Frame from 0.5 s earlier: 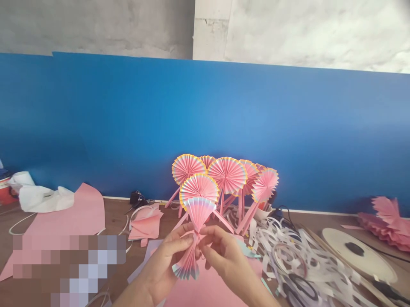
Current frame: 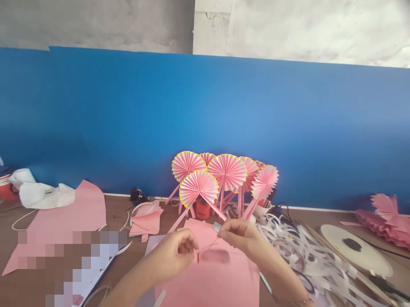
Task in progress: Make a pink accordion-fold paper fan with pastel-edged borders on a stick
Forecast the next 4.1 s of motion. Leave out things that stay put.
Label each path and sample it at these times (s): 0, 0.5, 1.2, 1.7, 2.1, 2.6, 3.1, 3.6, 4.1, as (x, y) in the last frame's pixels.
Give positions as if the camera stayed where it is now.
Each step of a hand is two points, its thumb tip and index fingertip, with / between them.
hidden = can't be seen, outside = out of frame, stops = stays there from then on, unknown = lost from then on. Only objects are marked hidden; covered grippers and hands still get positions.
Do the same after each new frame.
pleated pink paper with pastel edges: (201, 256) (189, 234) (179, 245) (173, 253) (155, 220) (149, 218) (166, 250) (160, 258) (163, 258)
pink paper sheet: hidden hidden hidden hidden hidden hidden hidden outside (219, 294)
left hand: (194, 257)/(196, 249) (186, 238)/(186, 231) (174, 239)/(177, 230) (168, 248)/(172, 238) (153, 220)/(156, 212) (147, 221)/(149, 213) (156, 248)/(157, 247) (147, 259)/(154, 260) (149, 255)/(164, 234)
right hand: (220, 237)/(221, 245) (237, 239)/(239, 250) (254, 213)/(256, 222) (259, 212)/(260, 219) (279, 206)/(279, 206) (290, 211)/(293, 206) unknown

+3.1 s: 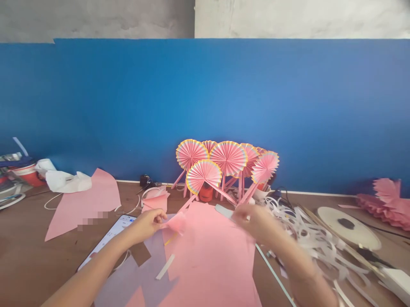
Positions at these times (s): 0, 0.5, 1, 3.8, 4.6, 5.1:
pleated pink paper with pastel edges: (173, 224) (168, 232) (172, 229) (152, 223) stops
pink paper sheet: hidden (212, 290) (219, 257) (211, 248) (213, 247) (216, 232)
left hand: (164, 223)/(166, 222) (157, 231)/(163, 233) (159, 227)/(171, 211) (181, 217)/(186, 212) (189, 242)/(193, 225) (186, 220)/(194, 219)

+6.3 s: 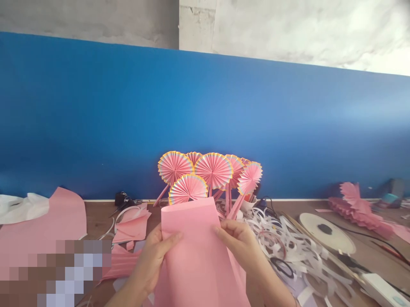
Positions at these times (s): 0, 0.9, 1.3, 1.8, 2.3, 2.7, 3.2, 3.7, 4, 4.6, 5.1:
pink paper sheet: (199, 254) (196, 259) (197, 261) (197, 259) (200, 254) (193, 237) (200, 222) (199, 230) (205, 246) (202, 258) (200, 254)
left hand: (182, 231)/(182, 214) (168, 220)/(174, 217) (170, 220)/(176, 217) (173, 223)/(178, 217) (187, 235)/(191, 235) (180, 228)/(182, 222) (193, 245)/(194, 234) (180, 226)/(188, 228) (182, 226)/(188, 229) (178, 225)/(185, 230) (174, 221)/(181, 224)
right hand: (213, 227)/(213, 238) (214, 224)/(220, 242) (212, 226)/(220, 240) (215, 224)/(218, 239) (220, 216)/(215, 223) (211, 229)/(223, 245) (220, 219)/(222, 232) (219, 222)/(222, 233) (220, 221)/(220, 232) (219, 220)/(221, 236) (217, 223)/(222, 239)

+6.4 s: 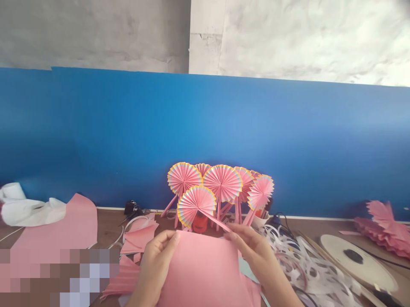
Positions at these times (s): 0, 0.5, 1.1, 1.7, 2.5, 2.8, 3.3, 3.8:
pink paper sheet: (202, 273) (216, 277) (231, 283) (219, 290) (209, 302) (214, 288) (197, 277) (213, 306)
left hand: (182, 234)/(185, 238) (218, 231)/(218, 241) (206, 246)/(205, 256) (209, 245)/(209, 256) (200, 245)/(200, 263) (182, 208)/(180, 219) (190, 262)/(197, 251) (196, 278)/(208, 251)
right hand: (228, 234)/(224, 231) (236, 241)/(232, 242) (248, 229)/(247, 237) (228, 245)/(224, 256) (226, 254)/(219, 259) (238, 248)/(233, 259) (241, 241)/(239, 235) (231, 265)/(227, 273)

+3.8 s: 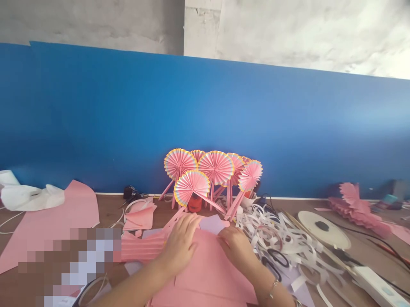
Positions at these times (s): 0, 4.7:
left hand: (192, 246)/(203, 225) (203, 276)/(202, 272)
right hand: (222, 235)/(218, 242) (268, 257)/(267, 249)

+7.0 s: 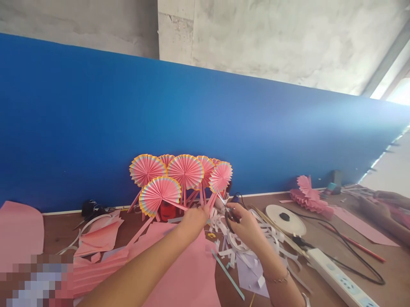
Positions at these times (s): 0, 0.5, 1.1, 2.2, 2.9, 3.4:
black-handled scissors: (228, 211) (241, 205) (207, 224) (183, 258) (190, 247) (192, 255)
light blue paper piece: hidden (192, 229) (192, 223) (156, 213) (192, 246) (182, 238)
left hand: (209, 222)/(207, 213) (202, 215)/(207, 209) (185, 205)/(184, 200) (163, 215)/(167, 217) (183, 237)/(184, 231) (176, 236)/(173, 240)
right hand: (225, 219)/(223, 208) (241, 218)/(238, 209) (198, 237)/(203, 226) (178, 275)/(177, 257) (183, 257)/(183, 251) (181, 265)/(178, 256)

